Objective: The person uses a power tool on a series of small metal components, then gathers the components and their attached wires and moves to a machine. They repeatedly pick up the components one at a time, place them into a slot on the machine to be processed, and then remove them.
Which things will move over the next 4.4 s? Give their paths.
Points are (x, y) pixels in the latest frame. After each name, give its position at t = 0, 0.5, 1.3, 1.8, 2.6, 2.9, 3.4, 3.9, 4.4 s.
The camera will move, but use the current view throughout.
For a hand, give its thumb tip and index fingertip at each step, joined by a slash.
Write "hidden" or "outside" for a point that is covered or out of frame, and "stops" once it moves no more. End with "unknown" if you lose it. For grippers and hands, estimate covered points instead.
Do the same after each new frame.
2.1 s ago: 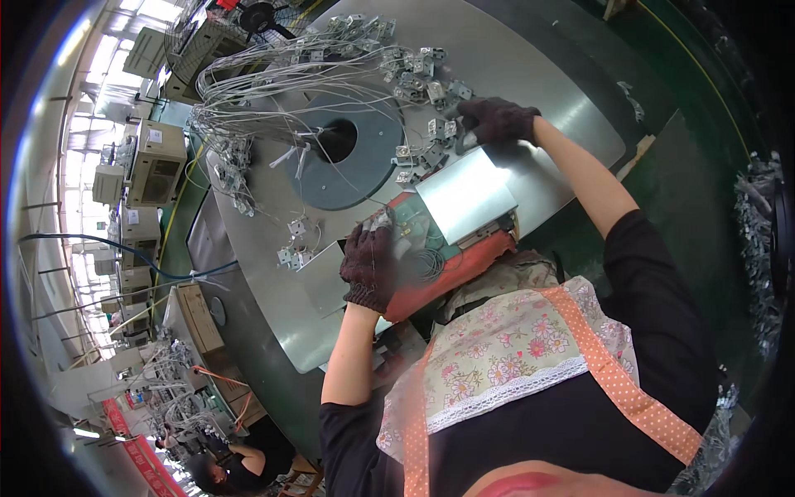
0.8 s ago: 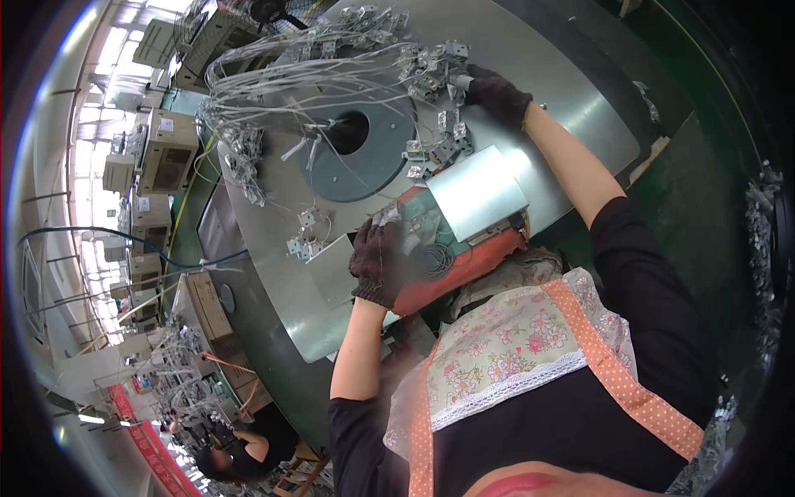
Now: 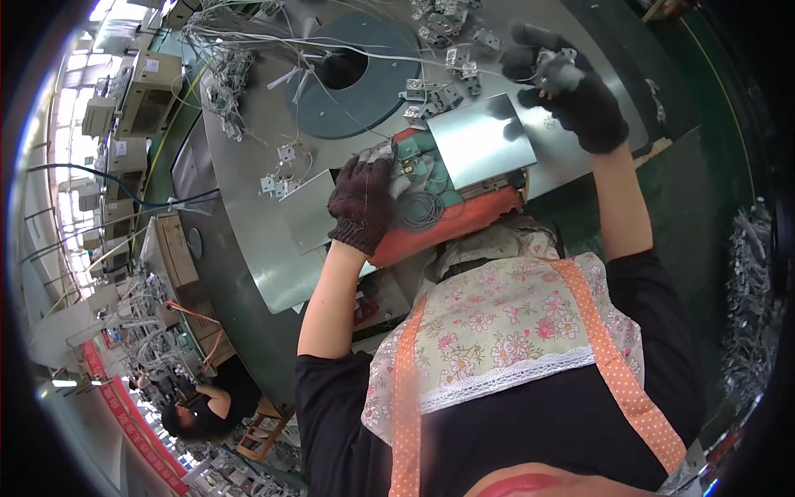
metal thermostat with wire: (379, 154) (378, 152) (378, 150) (381, 149) (382, 148) (383, 146) (383, 145) (279, 125) (286, 142)
metal thermostat with wire: (555, 70) (547, 167) (465, 112) (449, 119) (451, 124) (455, 133) (460, 127) (402, 169) (401, 168)
left hand: (405, 180)/(392, 146) (403, 180)/(389, 147) (408, 176)/(393, 148) (404, 175)/(399, 151) (402, 175)/(405, 153) (405, 177)/(397, 150) (394, 146)/(378, 127) (296, 142)/(292, 135) (319, 152)/(309, 140)
right hand: (555, 61)/(517, 33) (592, 143)/(486, 100) (471, 115)/(441, 78) (479, 130)/(428, 75) (462, 151)/(430, 87) (481, 158)/(432, 93) (466, 153)/(447, 109) (421, 178)/(399, 163) (414, 173)/(399, 163)

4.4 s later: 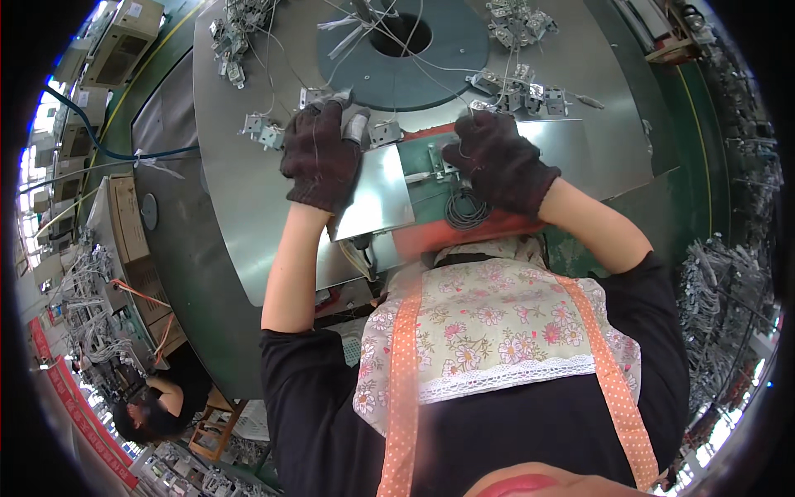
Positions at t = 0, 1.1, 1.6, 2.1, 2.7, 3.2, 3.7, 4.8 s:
metal thermostat with wire: (452, 159) (441, 137) (435, 139) (431, 141) (427, 141) (432, 138) (432, 138) hidden
metal thermostat with wire: hidden hidden hidden hidden (513, 73) (610, 109) (603, 127) (556, 155)
left hand: (360, 120)/(349, 103) (454, 173)/(444, 136) (449, 174)/(437, 138) (444, 175)/(438, 137) (442, 174)/(435, 137) (446, 172)/(440, 134) (447, 171)/(438, 131) (453, 177)/(455, 154)
right hand: (466, 168)/(451, 153) (538, 98)/(525, 69) (529, 68)/(534, 47) (514, 93)/(520, 67) (527, 89)/(525, 72) (593, 113)/(602, 70) (595, 143)/(579, 105) (585, 184)/(519, 105)

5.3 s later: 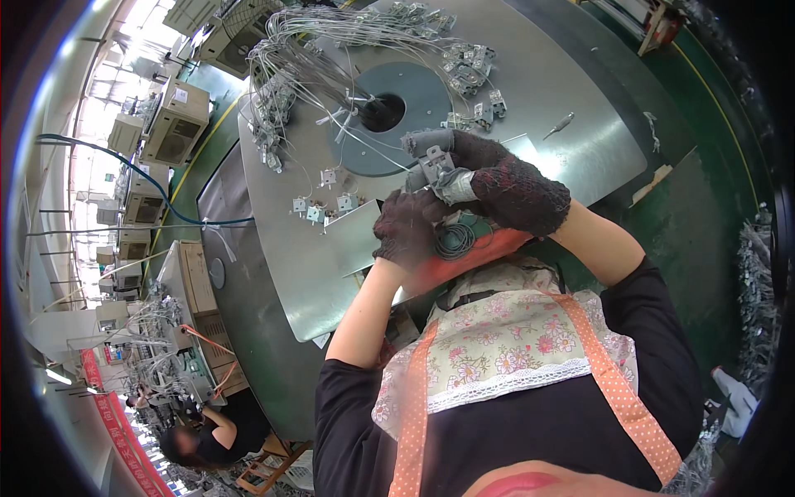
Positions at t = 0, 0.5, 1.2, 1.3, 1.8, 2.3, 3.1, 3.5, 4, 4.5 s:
metal thermostat with wire: hidden (436, 204) (334, 178) stops
metal thermostat with wire: (437, 166) (483, 144) (430, 204) (429, 204) (424, 198) (418, 192) (411, 194) stops
metal thermostat with wire: hidden hidden hidden hidden hidden (497, 104) (561, 77) (567, 136) (490, 164) (492, 161)
left hand: (447, 219)/(442, 196) (451, 203)/(433, 186) (370, 190)/(361, 181) (373, 185)/(364, 175) (440, 220)/(439, 197) (442, 220)/(426, 191) (433, 221)/(419, 192) (431, 219)/(419, 190) (430, 220)/(413, 192) (428, 218)/(413, 195)
right hand: (451, 186)/(411, 145) (504, 151)/(466, 131) (453, 211)/(441, 201) (451, 208)/(442, 200) (445, 230)/(420, 192) (497, 109)/(491, 88) (570, 78)/(538, 63) (586, 158)/(539, 95) (510, 154)/(462, 131) (505, 182)/(465, 130)

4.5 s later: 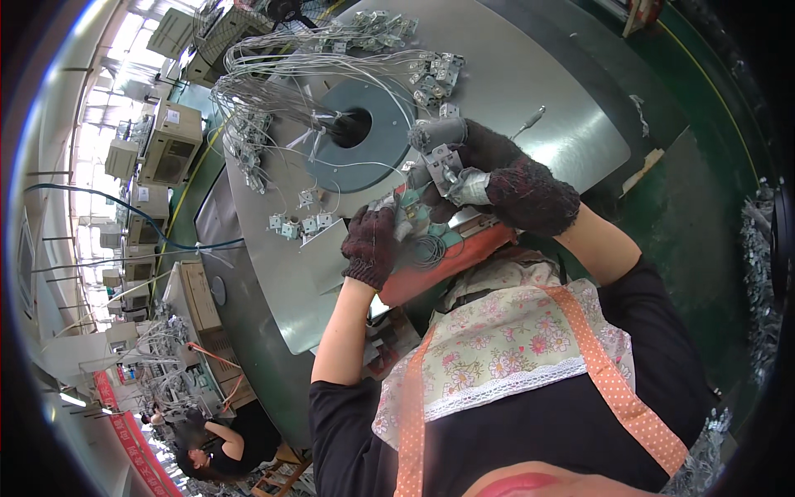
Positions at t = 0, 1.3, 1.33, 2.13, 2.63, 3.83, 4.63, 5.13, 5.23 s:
metal thermostat with wire: (385, 201) (406, 216) (406, 216) (303, 194) (314, 209) stops
metal thermostat with wire: (445, 168) (480, 143) (492, 137) (408, 214) (394, 199) (390, 205) stops
metal thermostat with wire: hidden hidden hidden hidden hidden (518, 100) (542, 136) (478, 154) (488, 151)
left hand: (407, 225)/(391, 203) (422, 223)/(401, 197) (422, 223)/(401, 198) (341, 209)/(330, 199) (414, 224)/(404, 208) (411, 226)/(398, 199) (411, 225)/(398, 196) stops
right hand: (456, 189)/(417, 138) (494, 167)/(459, 119) (500, 151)/(471, 112) (425, 217)/(407, 210) (417, 224)/(392, 199) (517, 109)/(499, 73) (588, 119)/(509, 93) (479, 142)/(451, 129) (485, 146)/(457, 131)

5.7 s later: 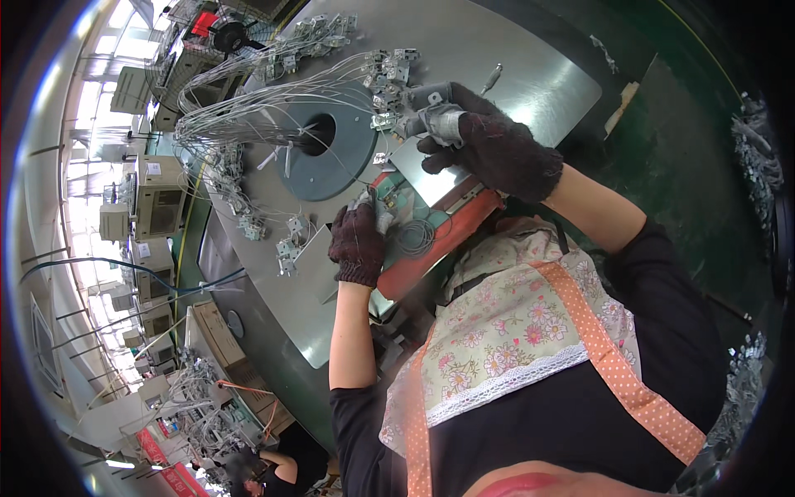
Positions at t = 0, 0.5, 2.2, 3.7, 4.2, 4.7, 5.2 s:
metal thermostat with wire: (361, 199) (362, 199) (362, 207) (317, 212) stops
metal thermostat with wire: (441, 122) (432, 124) (421, 138) (375, 191) (366, 202) (362, 209) (358, 213)
metal thermostat with wire: hidden hidden hidden hidden hidden (390, 101) (464, 95)
left hand: (389, 217)/(369, 192) (389, 216)/(370, 192) (379, 201)/(364, 188) (405, 219)/(396, 196) (399, 220)/(374, 195) (392, 225)/(370, 200) (388, 228)/(367, 202)
right hand: (438, 120)/(410, 102) (446, 127)/(410, 106) (467, 129)/(420, 125) (408, 218)/(383, 199) (411, 115)/(397, 96) (393, 105)/(380, 94) (430, 93)/(417, 96)

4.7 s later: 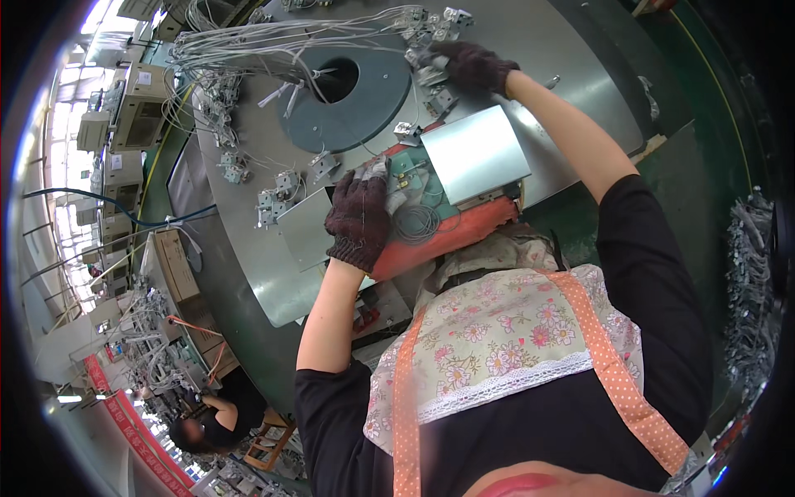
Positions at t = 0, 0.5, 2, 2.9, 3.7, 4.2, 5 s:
metal thermostat with wire: (373, 170) (367, 174) (369, 165) (377, 167) (321, 168) (288, 170) (288, 170)
metal thermostat with wire: (434, 65) (529, 93) (475, 145) (501, 133) (401, 176) (401, 174) (387, 161)
left hand: (400, 196)/(384, 164) (395, 198)/(381, 165) (397, 189)/(380, 159) (401, 186)/(385, 157) (344, 148)/(334, 138) (383, 175)/(373, 158) (413, 189)/(398, 162)
right hand: (436, 70)/(424, 53) (497, 77)/(476, 73) (502, 132)/(443, 107) (510, 166)/(478, 107) (423, 180)/(401, 170) (421, 186)/(398, 161) (456, 101)/(441, 78)

